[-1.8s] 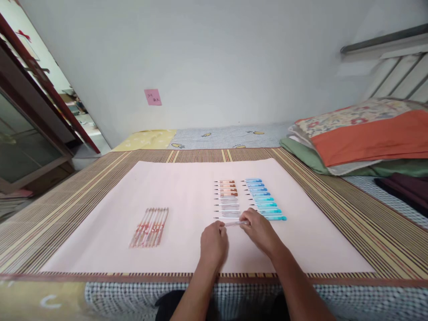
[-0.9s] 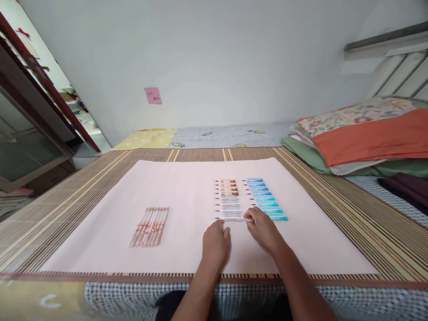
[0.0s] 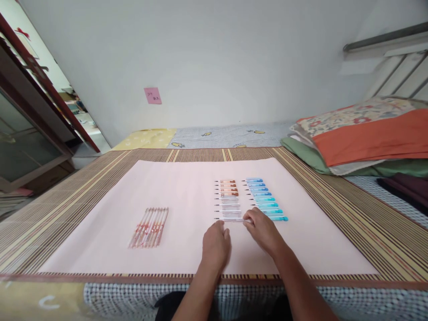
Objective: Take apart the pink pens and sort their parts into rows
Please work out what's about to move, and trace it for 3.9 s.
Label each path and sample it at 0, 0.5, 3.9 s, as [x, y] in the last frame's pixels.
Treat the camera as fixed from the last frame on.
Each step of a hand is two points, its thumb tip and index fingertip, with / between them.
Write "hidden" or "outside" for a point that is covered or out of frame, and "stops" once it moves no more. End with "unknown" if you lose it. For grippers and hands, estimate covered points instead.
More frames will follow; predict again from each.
right hand: [246, 221]/[245, 223] [246, 222]/[245, 221] [278, 296]/[277, 303]

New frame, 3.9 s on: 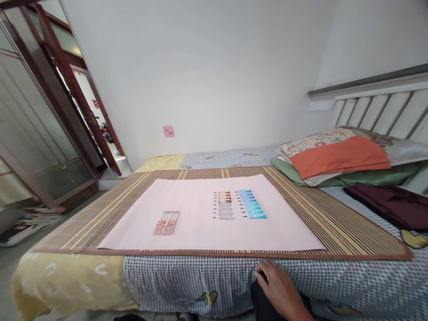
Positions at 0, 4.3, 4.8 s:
pink pen barrel: [176, 223] [178, 220] [203, 226]

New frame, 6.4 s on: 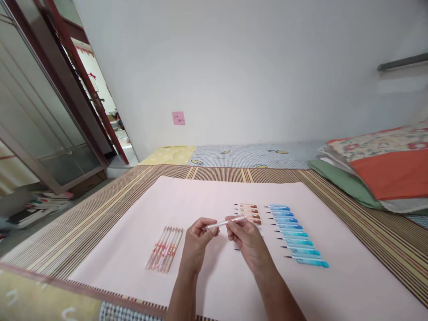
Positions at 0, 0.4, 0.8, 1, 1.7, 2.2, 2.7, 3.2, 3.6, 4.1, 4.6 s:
pink pen barrel: [225, 223] [230, 222] [238, 221] [241, 220] [240, 222] [241, 222] [242, 221] [243, 220] [245, 219] [248, 219] [252, 218]
left hand: [218, 227]/[216, 223] [222, 229]/[221, 226] [228, 224]/[230, 231] [222, 220]/[228, 233] [232, 227]/[226, 227] [226, 222]/[228, 233] [224, 221]/[226, 233] [221, 219]/[225, 235] [217, 218]/[222, 235] [218, 219]/[221, 234] [215, 219]/[218, 233]
right hand: [229, 220]/[226, 219] [225, 220]/[224, 225] [232, 219]/[235, 230] [233, 219]/[230, 224] [234, 217]/[237, 228] [233, 218]/[233, 226] [234, 218]/[234, 226] [233, 219]/[231, 223] [236, 218]/[234, 219] [263, 208]/[241, 213] [250, 213]/[245, 219]

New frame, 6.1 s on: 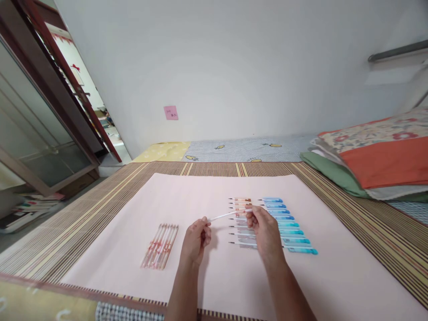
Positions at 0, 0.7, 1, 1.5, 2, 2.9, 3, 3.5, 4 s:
pink pen barrel: [253, 210] [232, 211] [217, 222] [206, 241] [217, 254] [215, 251] [215, 251] [212, 245] [206, 250]
white pen refill: [221, 217] [209, 207] [203, 204] [201, 208] [226, 219] [235, 211] [234, 209] [211, 227] [211, 235]
left hand: [207, 216]/[210, 225] [202, 214]/[205, 220] [196, 212]/[199, 216] [196, 213]/[200, 219] [216, 221]/[218, 228] [209, 219]/[212, 223] [208, 218]/[212, 221] [206, 217]/[208, 221] [210, 221]/[211, 229]
right hand: [252, 206]/[247, 208] [234, 214]/[233, 210] [219, 224]/[221, 222] [206, 239]/[209, 241] [245, 207]/[243, 207] [244, 208]/[244, 211] [242, 209]/[242, 210] [212, 228]/[213, 231] [218, 225]/[211, 222]

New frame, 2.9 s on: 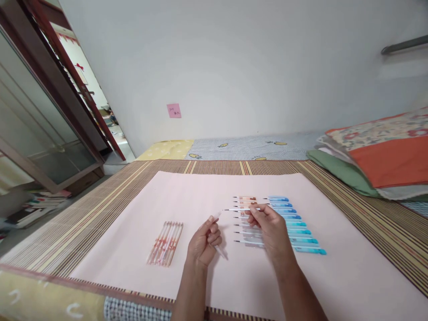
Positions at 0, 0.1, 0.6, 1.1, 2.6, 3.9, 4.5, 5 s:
pink pen barrel: [220, 250] [220, 249] [217, 243] [211, 248] [209, 243] stops
white pen refill: [241, 210] [239, 208] [216, 225] [216, 233] [209, 228] [209, 228] [221, 200] [221, 199]
translucent pink pen cap: [217, 218] [216, 218] [214, 217] [216, 221] [218, 197] stops
left hand: [214, 217]/[217, 221] [213, 216]/[217, 219] [211, 215]/[213, 219] [215, 219]/[216, 227] [204, 217]/[205, 220] [203, 221]/[206, 221] [200, 221]/[201, 222] [201, 222]/[202, 222]
right hand: [250, 206]/[250, 210] [248, 207]/[247, 209] [217, 226]/[218, 229] [223, 224]/[216, 221] [225, 196]/[222, 197] [211, 236]/[212, 233] [228, 199]/[227, 202] [228, 200]/[226, 202]

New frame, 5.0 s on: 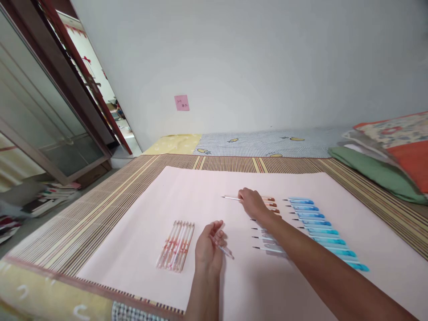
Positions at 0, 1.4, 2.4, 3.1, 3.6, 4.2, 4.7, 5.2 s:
right hand: [241, 199]/[240, 201] [236, 198]/[234, 200] stops

